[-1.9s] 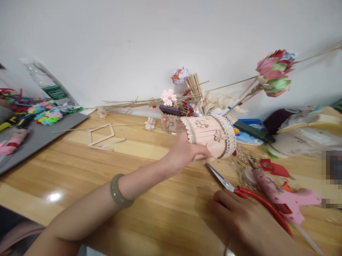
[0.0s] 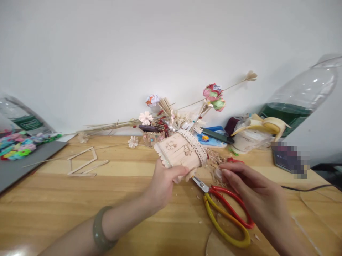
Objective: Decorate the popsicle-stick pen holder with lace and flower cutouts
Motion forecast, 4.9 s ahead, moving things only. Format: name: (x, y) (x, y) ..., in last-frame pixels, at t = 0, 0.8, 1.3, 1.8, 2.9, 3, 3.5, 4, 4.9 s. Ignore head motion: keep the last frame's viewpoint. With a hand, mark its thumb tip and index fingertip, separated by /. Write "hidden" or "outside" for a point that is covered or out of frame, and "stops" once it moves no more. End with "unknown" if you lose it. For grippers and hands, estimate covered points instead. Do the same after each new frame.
lace-trimmed popsicle-stick pen holder: (181, 152) (179, 149) (177, 148) (192, 160) (202, 173) (201, 173) (200, 171) (202, 174) (207, 175)
left hand: (192, 166)/(185, 141) (188, 162)/(184, 138) (188, 162)/(184, 145) (203, 181)/(199, 155) (218, 209)/(219, 175) (218, 209)/(219, 175) (216, 206)/(213, 177) (216, 209)/(218, 175) (213, 208)/(214, 170)
right hand: (220, 169)/(217, 168) (207, 198)/(204, 204) (205, 192)/(203, 199) (227, 189)/(221, 185) (236, 190)/(225, 190) (234, 190)/(224, 190) (236, 193)/(219, 187) (233, 195)/(224, 189) (251, 182)/(247, 155)

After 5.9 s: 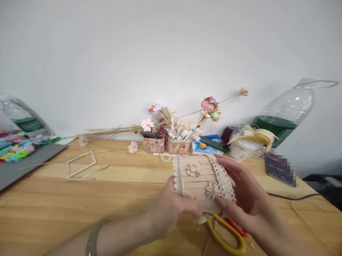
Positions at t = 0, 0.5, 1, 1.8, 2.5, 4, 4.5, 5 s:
lace-trimmed popsicle-stick pen holder: (203, 183) (204, 185) (203, 184) (202, 184) (195, 190) (180, 165) (185, 150) (176, 155)
left hand: (207, 216)/(204, 180) (208, 218)/(210, 183) (209, 217)/(214, 181) (205, 217)/(204, 182) (185, 196)/(197, 181) (171, 177)/(183, 161) (188, 171)/(189, 148) (171, 163)/(177, 146)
right hand: (218, 191)/(217, 163) (216, 187)/(217, 163) (215, 188)/(216, 166) (214, 186)/(214, 166) (239, 190)/(228, 194) (213, 176)/(206, 176) (194, 169)/(204, 171) (261, 146)/(255, 149)

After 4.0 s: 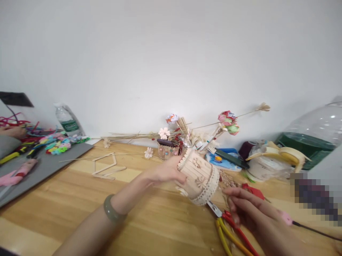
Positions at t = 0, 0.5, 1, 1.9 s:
lace-trimmed popsicle-stick pen holder: (197, 176) (202, 162) (192, 166) (167, 174)
left hand: (188, 186)/(200, 172) (205, 183)/(206, 160) (188, 173)/(193, 157) (159, 191)/(168, 183)
right hand: (232, 192)/(223, 191) (212, 182)/(221, 186) (286, 166)/(279, 169) (188, 177)/(186, 169)

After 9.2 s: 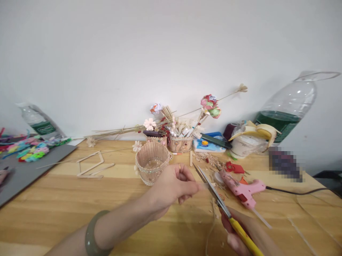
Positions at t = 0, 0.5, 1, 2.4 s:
small thin wood strip: (202, 187) (202, 184) (209, 200) (216, 196)
left hand: (207, 188)/(194, 186) (198, 182)/(195, 181) (205, 194)/(207, 188) (215, 203)/(212, 200)

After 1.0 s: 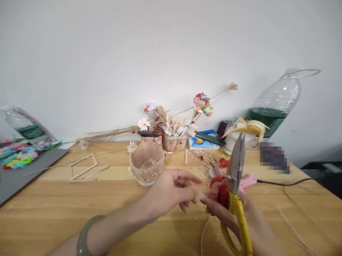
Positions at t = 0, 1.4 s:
small thin wood strip: (201, 196) (208, 192)
left hand: (198, 190)/(200, 185) (208, 198)/(205, 196)

